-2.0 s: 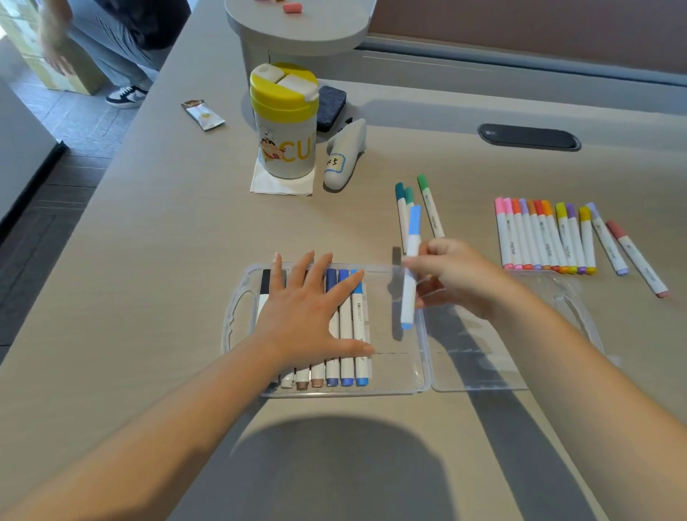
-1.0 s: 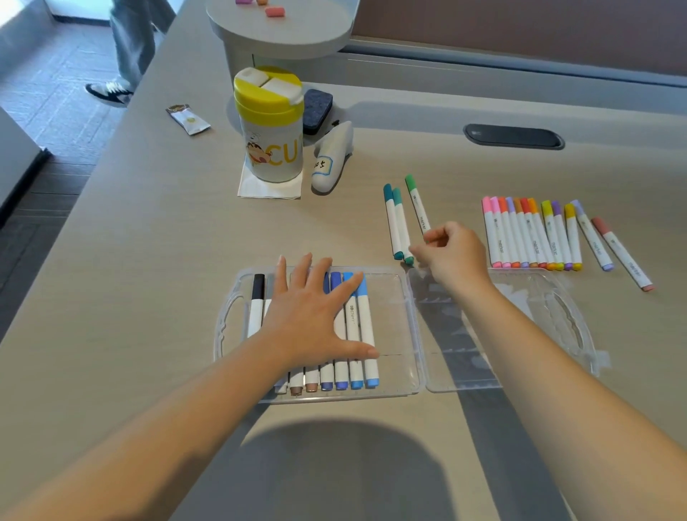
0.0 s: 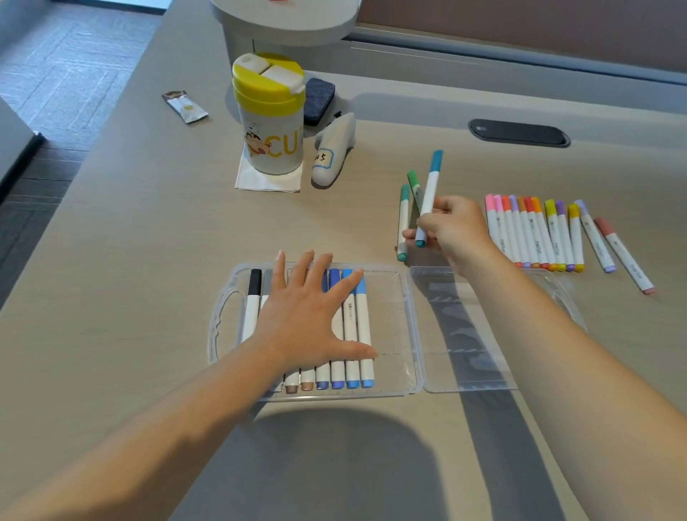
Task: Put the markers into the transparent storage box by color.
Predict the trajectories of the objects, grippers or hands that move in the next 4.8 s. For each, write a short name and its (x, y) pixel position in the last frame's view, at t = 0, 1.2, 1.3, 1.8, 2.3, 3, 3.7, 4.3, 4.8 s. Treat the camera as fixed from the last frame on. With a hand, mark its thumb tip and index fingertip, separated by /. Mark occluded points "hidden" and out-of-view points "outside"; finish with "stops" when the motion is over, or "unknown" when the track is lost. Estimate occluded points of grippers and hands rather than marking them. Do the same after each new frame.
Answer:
dark teal marker: (428, 198) (377, 328) stops
turquoise marker: (404, 222) (404, 222) (404, 222) (403, 221) (438, 219) (391, 330) stops
green marker: (416, 191) (416, 191) (416, 191) (416, 191) (416, 191) (416, 191) (421, 202) (441, 190) (403, 332)
left hand: (375, 342)/(363, 257) (387, 347)/(367, 255) (393, 340)/(376, 254) (391, 342)/(381, 258) (390, 342)/(379, 258) (371, 333)/(359, 253) (403, 335)/(392, 257) (404, 337)/(392, 258) (403, 340)/(379, 255)
right hand: (418, 222)/(420, 202) (393, 271)/(401, 276) (410, 245)/(412, 250) (392, 229)/(411, 203) (426, 216)/(428, 216) (382, 314)/(394, 309) (411, 218)/(439, 199) (417, 217)/(423, 190) (403, 326)/(409, 320)

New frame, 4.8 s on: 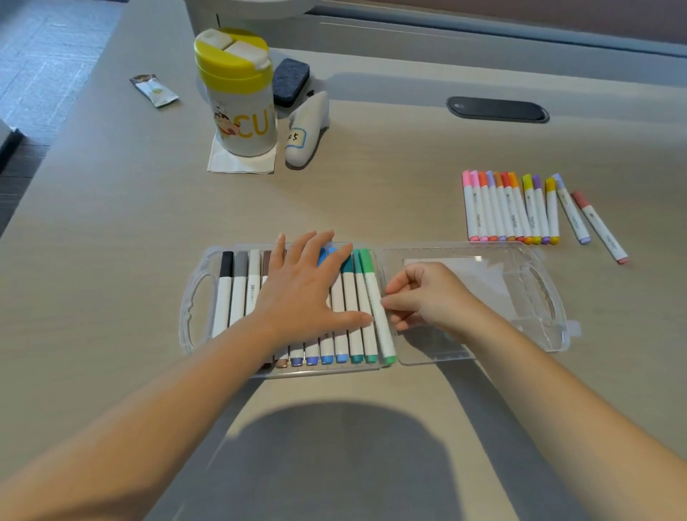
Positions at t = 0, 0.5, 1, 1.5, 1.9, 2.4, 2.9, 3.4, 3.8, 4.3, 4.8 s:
transparent storage box: (382, 306) (385, 308) (393, 307) (437, 296) stops
green marker: (377, 306) (380, 308) (434, 290) stops
red marker: (512, 206) (512, 206) (512, 206) (512, 206) (512, 204) (469, 275) (444, 297) (444, 298) (427, 298) stops
red-orange marker: (487, 206) (487, 206) (487, 206) (487, 206) (487, 206) (487, 206) (487, 206) (487, 206) (487, 206) (487, 206) (477, 197)
left hand: (377, 314)/(353, 233) (364, 313)/(353, 239) (403, 328)/(389, 243) (454, 318)/(431, 235) (452, 313)/(432, 235) (454, 313)/(431, 238) (451, 322)/(428, 239) (446, 313)/(427, 238) (469, 320)/(453, 241) (477, 315)/(447, 236) (460, 312)/(439, 234)
right hand: (378, 301)/(383, 295) (368, 284)/(386, 285) (431, 241)/(439, 247) (516, 218)/(530, 203) (505, 216)/(524, 203) (458, 270)/(458, 277) (443, 289)/(452, 291) (449, 287)/(459, 290) (533, 226)/(535, 215) (479, 216)/(487, 198) (483, 216)/(497, 203)

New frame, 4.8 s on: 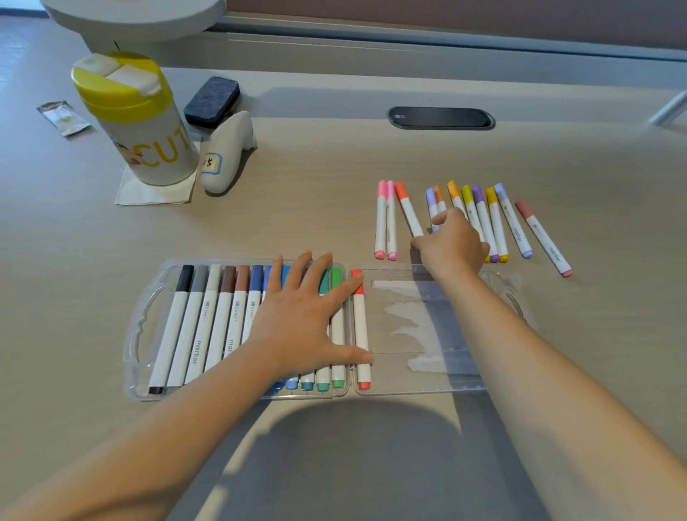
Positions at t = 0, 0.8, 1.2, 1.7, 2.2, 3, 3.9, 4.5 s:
red-orange marker: (411, 215) (416, 300) (381, 319) (368, 327) stops
brownish orange marker: (440, 200) (440, 200) (440, 200) (440, 200) (444, 220) (439, 227) (382, 330) (381, 330)
left hand: (374, 351)/(365, 260) (364, 356)/(356, 264) (349, 340)/(347, 270) (366, 325)/(348, 259) (377, 350)/(368, 263) (373, 345)/(368, 263) (376, 338)/(356, 258) (389, 349)/(378, 260)
right hand: (420, 234)/(434, 219) (400, 300)/(388, 317) (369, 323)/(371, 326) (376, 308)/(383, 301) (450, 234)/(460, 221) (420, 252)/(427, 216) (385, 331)/(390, 326) (462, 231)/(469, 207)

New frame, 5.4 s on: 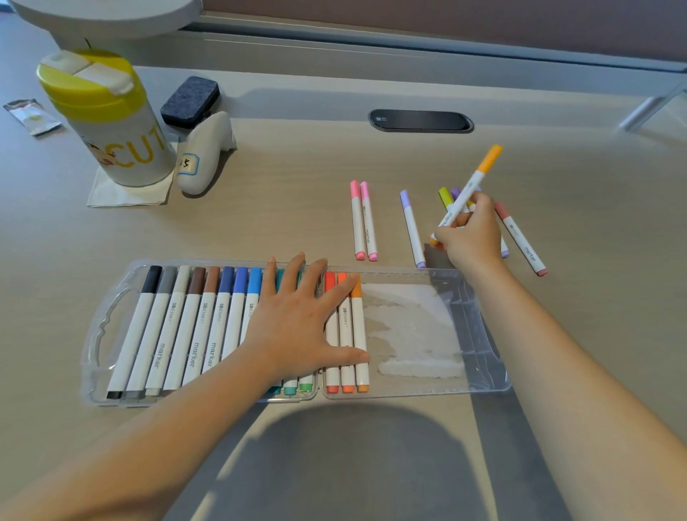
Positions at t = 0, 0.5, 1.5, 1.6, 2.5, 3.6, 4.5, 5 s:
light orange marker: (466, 196) (390, 324) (374, 330) stops
golden yellow marker: (477, 222) (477, 222) (477, 222) (488, 220) (487, 216) (391, 334) (346, 326) (346, 326)
lemon yellow marker: (447, 198) (447, 198) (447, 198) (447, 198) (447, 198) (447, 198) (448, 215) (475, 231)
left hand: (373, 357)/(358, 260) (368, 367)/(352, 263) (395, 357)/(381, 265) (397, 354)/(382, 265) (398, 358)/(380, 266) (397, 337)/(390, 261) (406, 354)/(391, 267) (395, 356)/(382, 267)
right hand: (439, 230)/(455, 196) (380, 320)/(381, 328) (470, 241)/(481, 227) (477, 236)/(490, 224) (464, 232)/(459, 213) (416, 291)/(422, 284) (449, 234)/(460, 217) (455, 236)/(458, 227)

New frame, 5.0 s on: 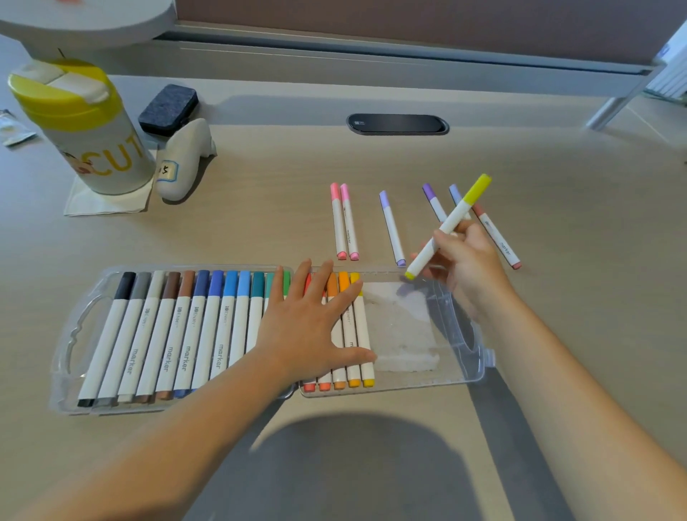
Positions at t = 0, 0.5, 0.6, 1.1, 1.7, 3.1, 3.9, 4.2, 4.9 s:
transparent storage box: (293, 330) (258, 330) (258, 331) (256, 329) (292, 326) (286, 329) (220, 336) stops
lemon yellow marker: (448, 227) (355, 320) (351, 323) (344, 324) (306, 325) stops
dusty rose marker: (497, 236) (497, 236) (497, 236) (497, 236) (487, 221) (396, 307) (320, 324) stops
coral pink marker: (338, 221) (338, 221) (338, 221) (338, 221) (338, 221) (338, 221) (338, 221) (338, 221) (335, 204)
left hand: (377, 351)/(363, 266) (335, 337)/(321, 257) (338, 336)/(320, 258) (346, 338)/(326, 259) (398, 344)/(377, 263) (378, 343)/(365, 264) (323, 337)/(300, 259) (342, 330)/(321, 254) (337, 325)/(320, 252)
right hand: (431, 233)/(434, 224) (344, 313)/(350, 310) (342, 314)/(349, 311) (337, 308)/(348, 306) (457, 239)/(472, 228) (386, 306)/(385, 312) (376, 271)/(381, 267) (346, 235)/(353, 221) (339, 215)/(351, 195)

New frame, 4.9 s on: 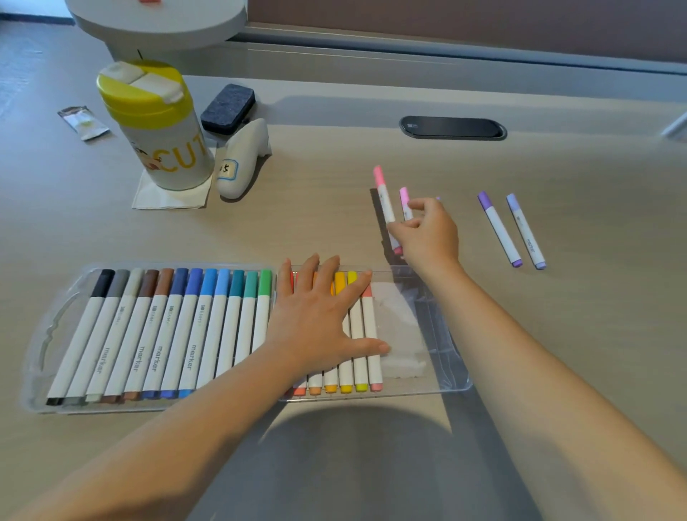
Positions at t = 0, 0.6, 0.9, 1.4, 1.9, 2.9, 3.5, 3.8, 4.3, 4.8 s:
transparent storage box: (269, 332) (264, 325) (262, 323) (265, 326) (268, 324) (266, 327) (271, 326) (282, 317) stops
coral pink marker: (388, 209) (400, 303) (380, 336) (384, 330) stops
light pink marker: (407, 204) (407, 204) (407, 204) (407, 204) (408, 223) (395, 340) (405, 326) stops
lavender marker: (456, 239) (456, 239) (456, 239) (456, 239) (456, 239) (456, 239) (456, 239) (450, 225) (470, 236) (435, 325)
left hand: (387, 335)/(372, 259) (378, 320)/(357, 258) (348, 320)/(343, 262) (397, 360)/(385, 268) (397, 353)/(385, 267) (389, 364)/(370, 265) (418, 362)/(400, 267) (420, 340)/(405, 257) stops
right hand: (393, 221)/(405, 201) (392, 299)/(395, 303) (375, 331)/(380, 334) (409, 254)/(427, 237) (409, 242)/(423, 217) (383, 331)/(396, 321) (457, 244)/(474, 231) (436, 241)/(456, 223) (454, 224)/(462, 229) (423, 312)/(433, 315)

